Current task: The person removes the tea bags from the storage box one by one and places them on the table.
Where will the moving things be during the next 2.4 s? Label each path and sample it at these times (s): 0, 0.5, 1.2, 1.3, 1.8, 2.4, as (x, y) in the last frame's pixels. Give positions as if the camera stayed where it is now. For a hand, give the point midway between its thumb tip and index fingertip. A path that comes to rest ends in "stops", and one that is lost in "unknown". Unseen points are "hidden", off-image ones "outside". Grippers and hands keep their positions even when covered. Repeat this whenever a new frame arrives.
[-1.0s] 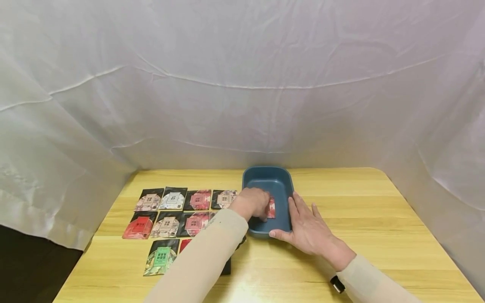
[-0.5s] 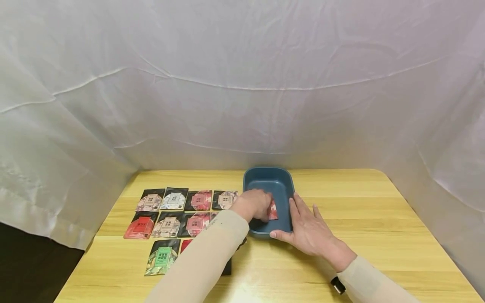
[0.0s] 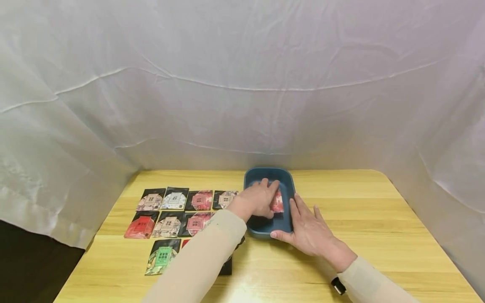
red foil tea bag: (277, 202) (273, 200) (264, 200) (264, 199) (254, 198) hidden
left hand: (278, 198) (276, 198) (266, 198) (265, 197) (251, 198) unknown

